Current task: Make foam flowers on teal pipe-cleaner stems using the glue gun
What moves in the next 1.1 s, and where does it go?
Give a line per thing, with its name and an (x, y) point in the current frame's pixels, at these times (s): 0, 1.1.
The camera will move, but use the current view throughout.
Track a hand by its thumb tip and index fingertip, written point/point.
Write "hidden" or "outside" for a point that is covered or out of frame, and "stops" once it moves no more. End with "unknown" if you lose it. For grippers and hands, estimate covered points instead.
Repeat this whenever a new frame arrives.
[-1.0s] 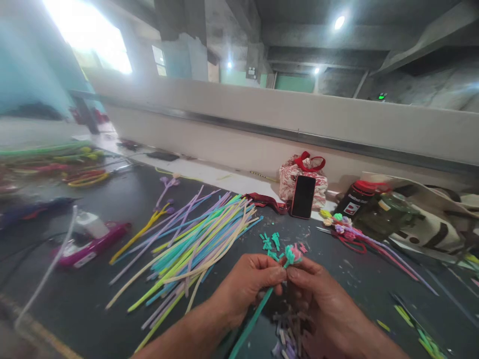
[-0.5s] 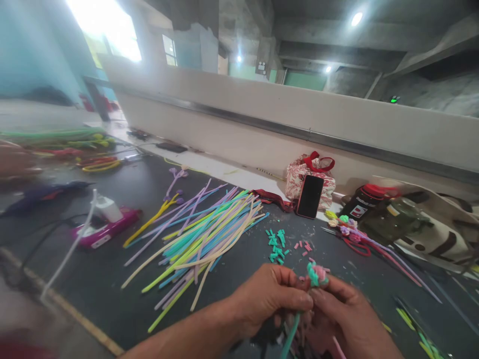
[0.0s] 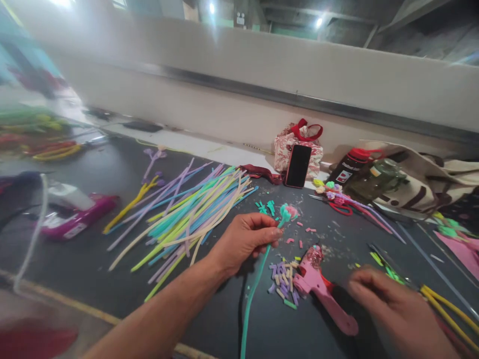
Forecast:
pink and teal flower on a teal pipe-cleaner stem: (266, 254) (267, 245)
pink glue gun: (320, 287) (319, 256)
right hand: (348, 284)/(349, 292) (327, 259)/(303, 268)

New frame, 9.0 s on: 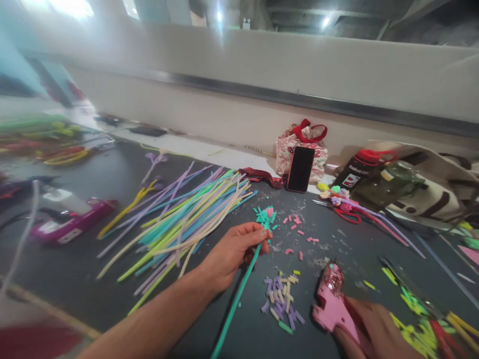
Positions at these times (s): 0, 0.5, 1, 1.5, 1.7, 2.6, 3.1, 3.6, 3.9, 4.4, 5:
pink and teal flower on a teal pipe-cleaner stem: (254, 260) (228, 264) (227, 260) (228, 259) (231, 260) (236, 267) (236, 264) (235, 265) (230, 270) (243, 268) (243, 269)
small teal leaf piece: hidden hidden hidden hidden (274, 211) (262, 237) (257, 225) (256, 222) hidden hidden hidden
left hand: (269, 231)/(269, 240) (258, 223)/(256, 229) (254, 216)/(255, 227) (254, 217)/(256, 226) (256, 218)/(257, 229) (260, 225)/(260, 232) (256, 219)/(251, 231) (256, 218)/(250, 233) (260, 225)/(258, 234) (268, 251)/(265, 260) (270, 253)/(269, 264)

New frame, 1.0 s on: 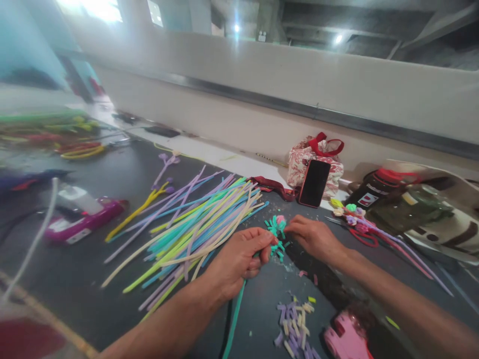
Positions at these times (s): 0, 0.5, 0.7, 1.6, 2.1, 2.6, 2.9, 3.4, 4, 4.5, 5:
pink and teal flower on a teal pipe-cleaner stem: (244, 282) (246, 281) (248, 282) (254, 292) (254, 288) (254, 289) (246, 294) (257, 290) stops
small teal leaf piece: hidden hidden (289, 228) (282, 260) (276, 244) (276, 241) hidden hidden hidden hidden hidden
left hand: (274, 235)/(274, 246) (274, 235)/(275, 246) (275, 237)/(275, 248) (280, 245)/(279, 253) (276, 238)/(270, 251) (277, 238)/(270, 253) (280, 245)/(276, 254) (286, 274)/(281, 284) (288, 277)/(285, 289) stops
right hand: (294, 234)/(284, 236) (291, 228)/(288, 230) (290, 230)/(285, 227) (287, 261)/(285, 257) (277, 243)/(279, 245) (275, 240)/(278, 250) (293, 247)/(294, 255) (307, 260)/(312, 269) (302, 269)/(305, 276) stops

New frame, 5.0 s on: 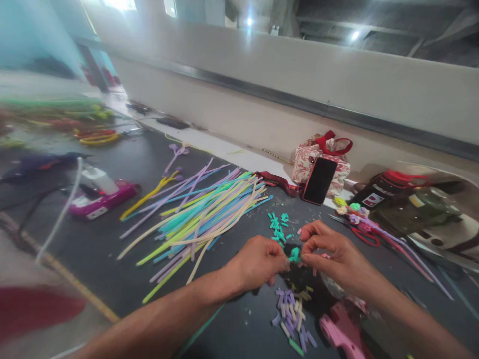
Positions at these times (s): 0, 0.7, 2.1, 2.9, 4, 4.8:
pink and teal flower on a teal pipe-cleaner stem: (260, 276) (261, 277) (289, 256) (286, 254) (287, 271) (281, 246)
left hand: (288, 265)/(285, 276) (286, 265)/(285, 277) (296, 253)/(295, 265) (300, 251)/(291, 264) (301, 268)/(293, 282) (296, 248)/(291, 249)
right hand: (304, 256)/(307, 266) (303, 254)/(310, 263) (307, 270)/(299, 234) (312, 276)/(309, 230) (309, 276)/(300, 265) (313, 291)/(303, 275)

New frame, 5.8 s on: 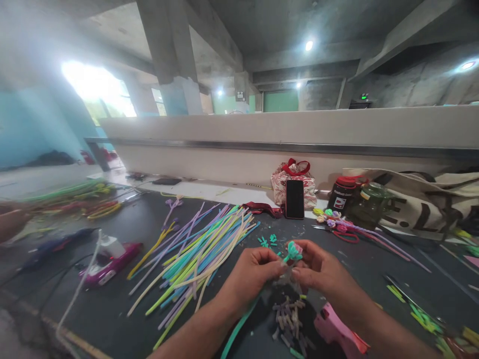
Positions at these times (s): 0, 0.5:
pink and teal flower on a teal pipe-cleaner stem: (266, 285) (257, 281)
left hand: (290, 266)/(281, 276) (277, 256)/(277, 263)
right hand: (290, 273)/(288, 251) (291, 248)/(290, 246)

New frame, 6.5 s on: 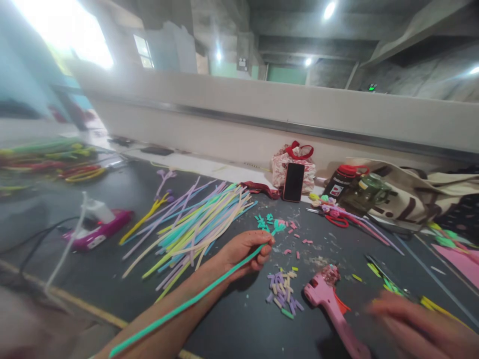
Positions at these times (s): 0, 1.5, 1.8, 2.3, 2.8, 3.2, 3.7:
pink and teal flower on a teal pipe-cleaner stem: (238, 266) (262, 264) stops
left hand: (272, 241)/(271, 245) (281, 250)/(276, 257) (282, 252)/(278, 257) (283, 250)/(279, 256) (278, 244)/(276, 250) (280, 244)/(273, 251) (282, 247)/(275, 254)
right hand: (341, 286)/(338, 291) (284, 245)/(274, 224) (284, 247)/(274, 226) (287, 246)/(277, 222) (296, 232)/(292, 224) (287, 244)/(282, 226) (284, 247)/(277, 231)

